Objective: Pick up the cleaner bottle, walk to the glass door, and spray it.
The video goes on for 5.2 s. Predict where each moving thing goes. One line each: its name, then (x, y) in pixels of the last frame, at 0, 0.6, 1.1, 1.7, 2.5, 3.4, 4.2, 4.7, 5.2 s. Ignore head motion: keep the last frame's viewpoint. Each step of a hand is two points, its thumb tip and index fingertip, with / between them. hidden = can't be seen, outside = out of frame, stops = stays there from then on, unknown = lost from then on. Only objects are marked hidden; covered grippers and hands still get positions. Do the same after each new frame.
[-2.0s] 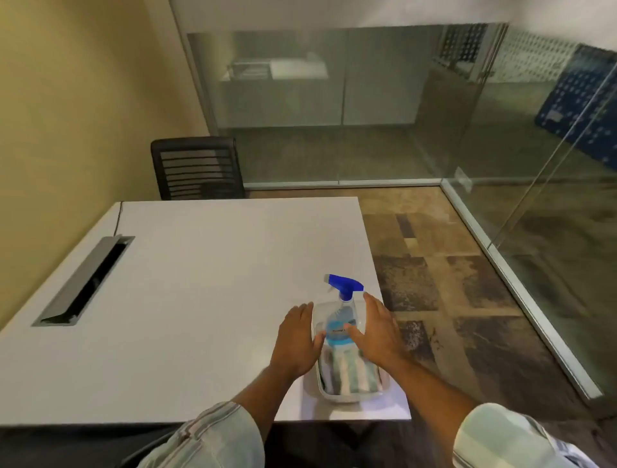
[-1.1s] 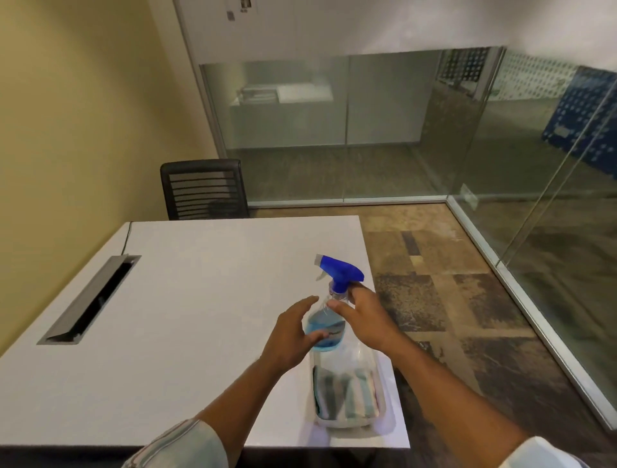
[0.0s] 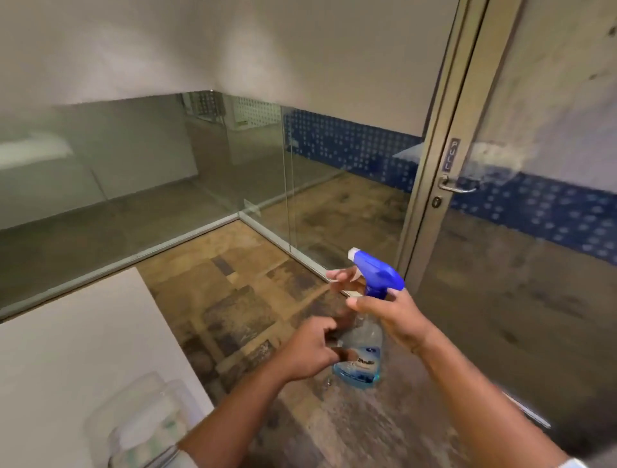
spray bottle with blue trigger head: (363, 331) (532, 260) (585, 189) (595, 93) outside outside outside outside (564, 117)
left hand: (352, 357)/(352, 329) (493, 250)/(477, 203) (567, 118)/(558, 75) (581, 28)/outside (581, 29)/outside (580, 31)/outside (583, 29)/outside (580, 27)/outside (534, 106)/(544, 106)
right hand: (351, 299)/(344, 280) (520, 230)/(530, 209) (584, 157)/(597, 140) (612, 39)/outside outside outside outside outside (575, 89)/(578, 67)

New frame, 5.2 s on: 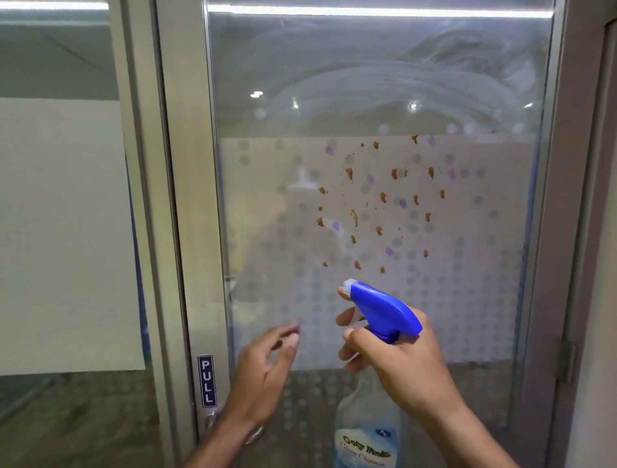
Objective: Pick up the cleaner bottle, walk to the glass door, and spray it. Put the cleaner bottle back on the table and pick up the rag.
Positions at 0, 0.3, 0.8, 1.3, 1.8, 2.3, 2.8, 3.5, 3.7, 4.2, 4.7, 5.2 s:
spray bottle with blue trigger head: (370, 398) (341, 424) outside hidden hidden hidden hidden hidden hidden hidden hidden hidden
left hand: (296, 336)/(305, 326) (291, 406)/(296, 377) outside unknown
right hand: (353, 334)/(339, 299) (322, 358)/(308, 318) outside/(244, 455) unknown

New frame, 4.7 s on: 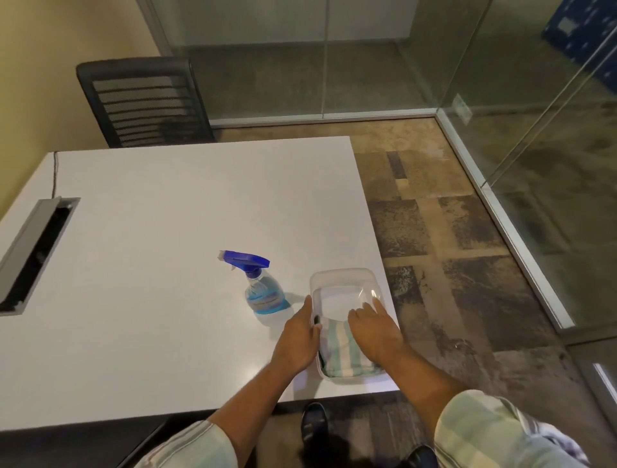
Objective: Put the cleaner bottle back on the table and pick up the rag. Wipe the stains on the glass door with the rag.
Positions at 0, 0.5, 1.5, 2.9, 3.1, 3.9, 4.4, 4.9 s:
green and white striped rag: (347, 350) (349, 343) (378, 282) outside outside hidden hidden hidden
left hand: (324, 313)/(323, 294) (328, 308)/(326, 305) (372, 283)/(368, 267) outside outside unknown
right hand: (364, 329)/(355, 310) (362, 328)/(357, 315) (401, 277)/(399, 279) outside outside unknown

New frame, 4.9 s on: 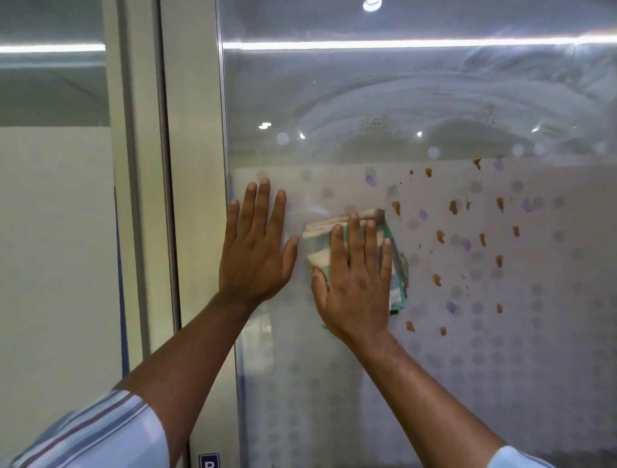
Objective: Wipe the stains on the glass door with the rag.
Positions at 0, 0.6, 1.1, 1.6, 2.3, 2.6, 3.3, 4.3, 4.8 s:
green and white striped rag: (355, 261) (350, 247) (383, 200) (397, 204) (402, 217) (388, 226) (421, 212) (491, 189) (504, 210)
left hand: (293, 234)/(272, 190) (293, 237)/(272, 191) (290, 235)/(272, 191) (292, 235)/(273, 190) (294, 225)/(272, 181) (297, 222)/(275, 177) (298, 223)/(276, 177) (298, 223)/(278, 178) (300, 224)/(281, 177)
right hand: (318, 268)/(345, 224) (315, 256)/(325, 213) (348, 190)/(366, 153) (372, 196)/(379, 160) (376, 207)/(387, 169) (365, 220)/(366, 189) (406, 203)/(409, 169) (472, 171)/(483, 146) (496, 201)/(500, 167)

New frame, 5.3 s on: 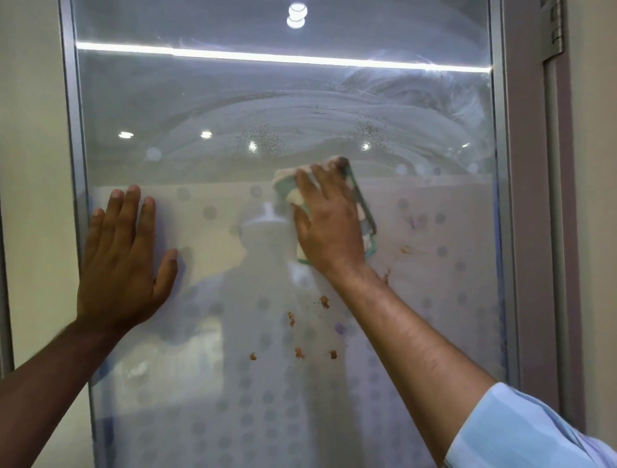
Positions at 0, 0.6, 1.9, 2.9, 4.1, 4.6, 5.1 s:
green and white striped rag: (326, 212) (422, 217) (396, 284) (339, 376) (274, 342) (309, 396) (327, 345)
left hand: (171, 249)/(142, 196) (170, 249)/(142, 199) (169, 249)/(141, 200) (194, 328)/(168, 282) (194, 326)/(168, 282) (185, 329)/(167, 282) (186, 330)/(168, 282)
right hand: (303, 209)/(302, 178) (414, 209)/(415, 177) (383, 281)/(388, 245) (326, 380)/(323, 338) (235, 337)/(251, 302) (300, 390)/(285, 368) (308, 329)/(321, 305)

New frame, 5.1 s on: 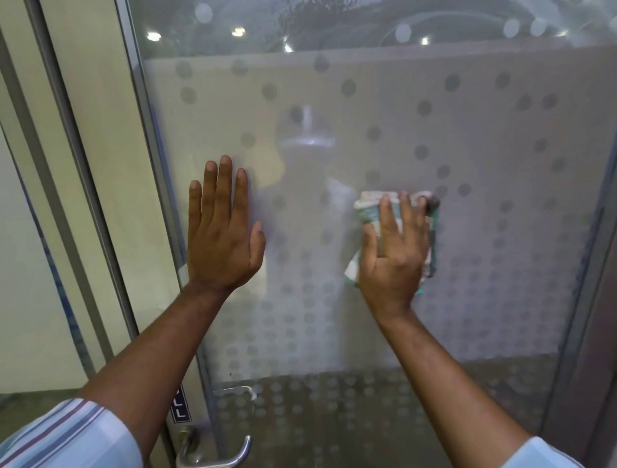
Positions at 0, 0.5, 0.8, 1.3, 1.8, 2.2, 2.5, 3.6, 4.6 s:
green and white striped rag: (393, 239) (360, 279) (442, 263) (506, 235) (549, 90) (511, 51) (426, 53) (262, 174) (559, 156)
left hand: (253, 219)/(233, 168) (253, 219)/(232, 168) (253, 219)/(233, 168) (255, 223)/(234, 173) (255, 223)/(233, 174) (258, 218)/(234, 171) (239, 208)/(212, 152) (206, 196)/(160, 134) (209, 191)/(171, 137)
right hand: (375, 223)/(389, 200) (358, 282)/(337, 256) (431, 273)/(438, 232) (507, 225)/(520, 188) (555, 74)/(586, 19) (503, 27)/outside (405, 27)/outside (252, 171)/(236, 146) (557, 153)/(577, 115)

